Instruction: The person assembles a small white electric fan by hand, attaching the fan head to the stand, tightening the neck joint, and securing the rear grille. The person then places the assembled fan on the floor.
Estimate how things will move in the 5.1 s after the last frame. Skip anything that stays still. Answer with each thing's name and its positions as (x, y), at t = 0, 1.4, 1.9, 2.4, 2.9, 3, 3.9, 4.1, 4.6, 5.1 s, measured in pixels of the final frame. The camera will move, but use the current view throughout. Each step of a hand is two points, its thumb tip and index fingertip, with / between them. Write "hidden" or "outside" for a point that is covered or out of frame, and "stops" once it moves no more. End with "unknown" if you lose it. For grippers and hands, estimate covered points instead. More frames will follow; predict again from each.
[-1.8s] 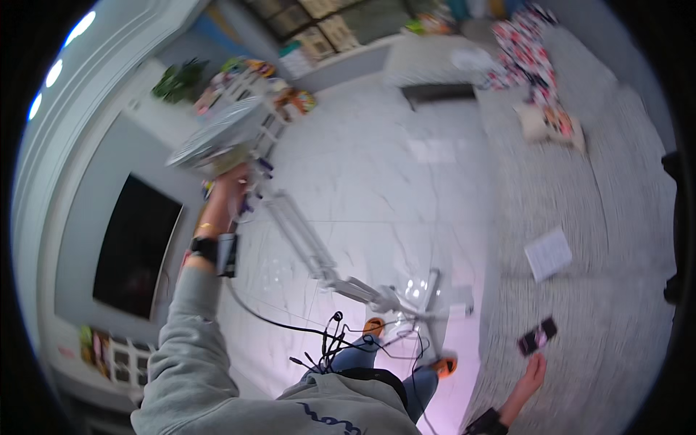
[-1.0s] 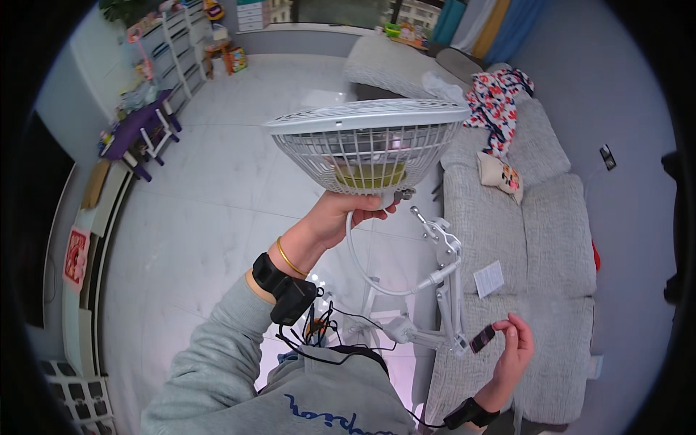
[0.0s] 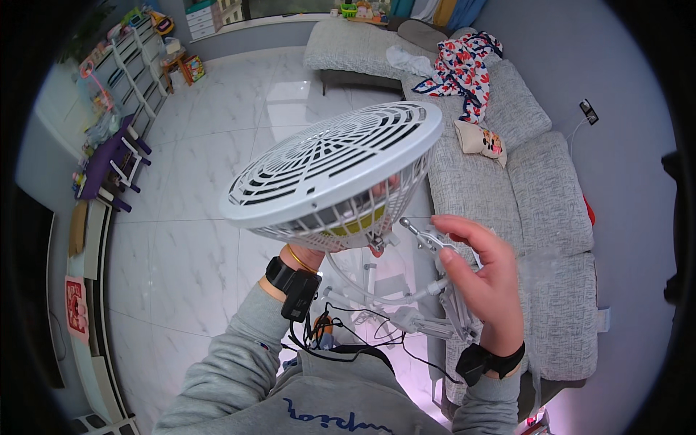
white fan head with grille: (335, 179) (384, 171) (385, 208) (374, 222) (379, 223) (383, 223) (365, 214) (369, 208) (368, 216) (355, 199)
small white wing nut: (377, 246) (426, 280) (425, 300) (408, 326) (410, 319) (410, 314) (402, 298) (411, 303) (410, 304) (397, 309)
small metal bolt: hidden (409, 270) (412, 293) (389, 317) (394, 312) (394, 313) (386, 297) (395, 294) (397, 299) (383, 295)
left hand: (301, 176)/(366, 175) (378, 256)/(400, 220) (399, 301)/(414, 253) (374, 322)/(399, 265) (379, 318)/(403, 267) (380, 316)/(404, 267) (376, 300)/(400, 256) (377, 299)/(398, 271) (382, 305)/(400, 264) (367, 302)/(392, 252)
right hand: (446, 254)/(444, 226) (432, 282)/(428, 271) (437, 289)/(423, 310) (414, 329)/(413, 313) (415, 334)/(415, 315) (408, 331)/(411, 316) (408, 316)/(406, 300) (411, 311)/(407, 287) (415, 309)/(403, 295) (405, 317)/(405, 295)

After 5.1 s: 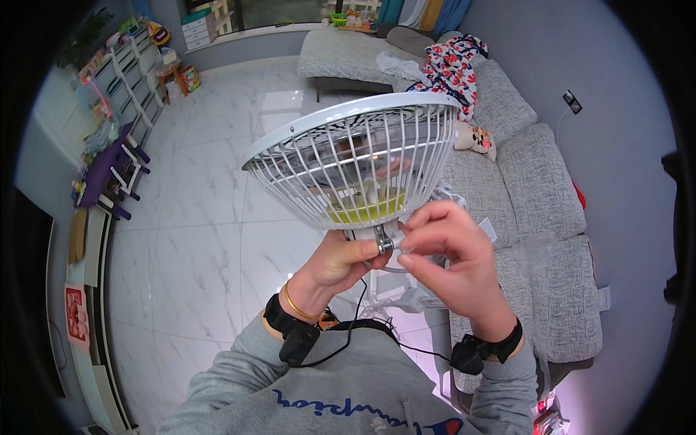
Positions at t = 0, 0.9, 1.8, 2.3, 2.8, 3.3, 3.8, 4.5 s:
white fan head with grille: (357, 162) (359, 171) (360, 180) (361, 178) (363, 180) (345, 192) (349, 190) (354, 183)
small white wing nut: (399, 244) (401, 250) (404, 249) (408, 248) (407, 244) (401, 259) (395, 262) (401, 249)
small metal bolt: (385, 246) (386, 254) (391, 254) (393, 253) (393, 253) (387, 264) (383, 264) (388, 255)
left hand: (372, 246)/(390, 211) (375, 253)/(393, 217) (376, 255)/(392, 220) (381, 253)/(394, 218) (379, 255)/(392, 218) (373, 269)/(388, 231) (370, 264)/(385, 226) (378, 258)/(387, 218)
right hand: (407, 250)/(405, 231) (406, 263)/(398, 240) (405, 254)/(403, 257) (411, 259)/(409, 243) (406, 255)/(400, 247) (408, 269)/(399, 253) (403, 264)/(396, 245) (402, 253)/(399, 247)

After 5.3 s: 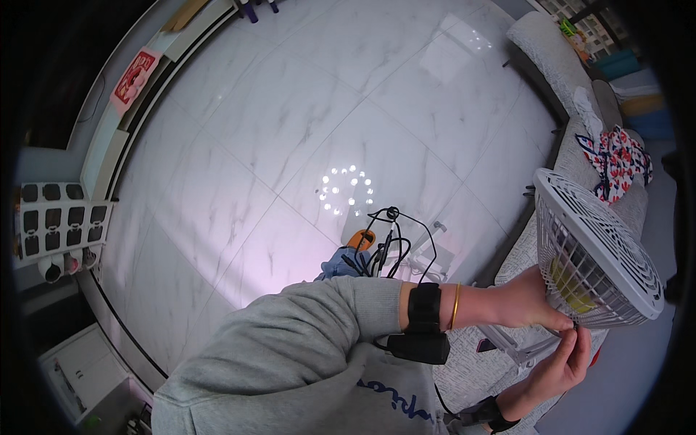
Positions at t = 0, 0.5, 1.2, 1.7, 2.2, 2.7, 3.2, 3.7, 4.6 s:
white fan head with grille: (593, 252) (590, 262) (564, 245) (571, 229) (561, 229) (565, 233) (575, 249) (588, 240) (605, 162)
small metal bolt: hidden hidden hidden (546, 307) (561, 310) (561, 322) (573, 319) (584, 316) (602, 330)
left hand: (566, 331)/(584, 287) (552, 336)/(571, 309) (521, 318)/(556, 272) (543, 304)/(564, 282) (548, 301)/(550, 294) (546, 309)/(552, 293) (557, 316)/(565, 297) (577, 320)/(591, 280) (587, 224)/(594, 212)
right hand: (570, 334)/(577, 323) (570, 337)/(569, 323) (555, 328)/(544, 329) (551, 332)/(558, 325) (555, 326)/(569, 318) (553, 330)/(567, 323) (567, 335)/(574, 327) (588, 322)/(594, 317) (599, 332)/(605, 327)

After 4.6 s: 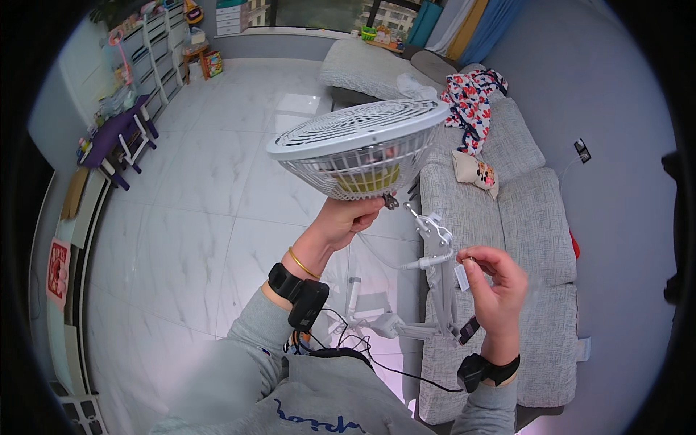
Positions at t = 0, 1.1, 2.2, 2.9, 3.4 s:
white fan head with grille: (360, 148) (375, 153) (359, 137) (377, 134) (377, 135)
small metal bolt: (470, 258) (440, 240) hidden hidden (445, 232)
left hand: (380, 204)/(387, 188) (380, 206)/(381, 202) (298, 160)/(318, 151) (371, 173)/(385, 156) (366, 169)/(380, 160)
right hand: (469, 262)/(469, 253) (441, 246)/(444, 236) (428, 224)/(433, 214) (431, 213)/(435, 205) (455, 220)/(454, 210)

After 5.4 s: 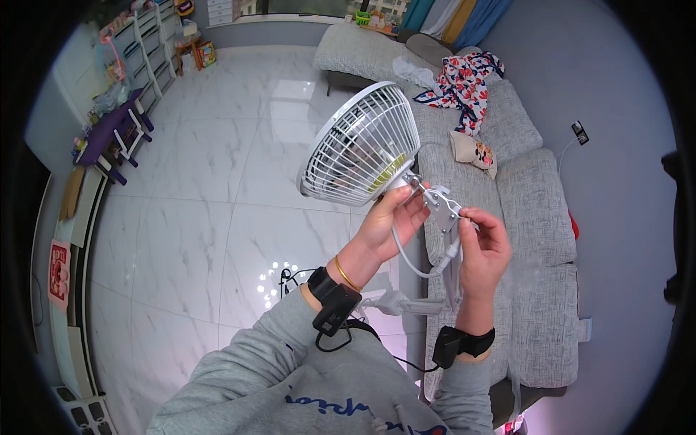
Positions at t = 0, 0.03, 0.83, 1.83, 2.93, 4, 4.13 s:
white fan head with grille: (362, 146) (361, 145) (357, 153) (360, 159) (374, 160) (378, 157) (378, 154)
small metal bolt: (471, 223) (470, 223) (452, 226) (423, 182) (433, 185) stops
left hand: (404, 190)/(418, 179) (403, 189)/(416, 177) (393, 195)/(404, 173) (396, 203)/(411, 186) (415, 198)/(425, 183) stops
right hand: (463, 224)/(468, 213) (462, 224)/(467, 213) (454, 233)/(462, 227) (428, 176)/(427, 168) (439, 179)/(436, 180) (441, 181)/(433, 180) (440, 185)/(430, 183)

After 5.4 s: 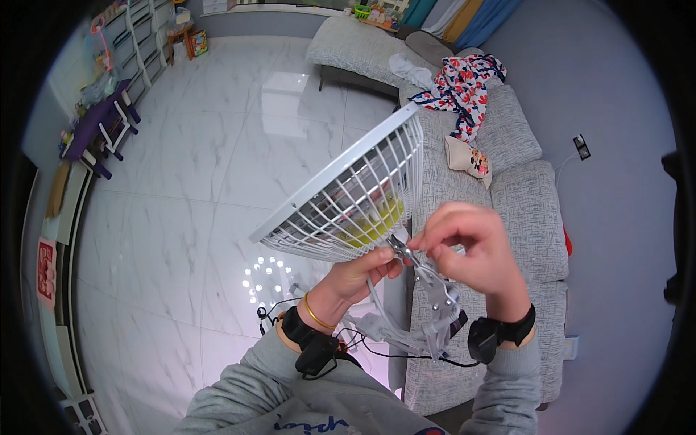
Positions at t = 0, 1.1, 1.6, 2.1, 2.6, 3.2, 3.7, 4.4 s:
white fan head with grille: (348, 190) (346, 197) (309, 184) (318, 173) (324, 178) (344, 179) (341, 179) (355, 187)
small metal bolt: (416, 251) (421, 257) (396, 261) (390, 244) (394, 239) (409, 229) (415, 226) (412, 240)
left hand: (387, 250)/(401, 223) (389, 265)/(401, 235) (363, 272)/(378, 239) (354, 255)/(385, 238) (370, 246)/(402, 237) (394, 241)/(412, 221) (398, 235)/(414, 218) (402, 241)/(417, 226)
right hand: (437, 252)/(429, 247) (432, 255)/(423, 250) (406, 261)/(394, 252) (410, 246)/(402, 245) (408, 233)/(398, 231) (425, 226)/(412, 220) (429, 221)/(414, 214) (422, 252)/(415, 216)

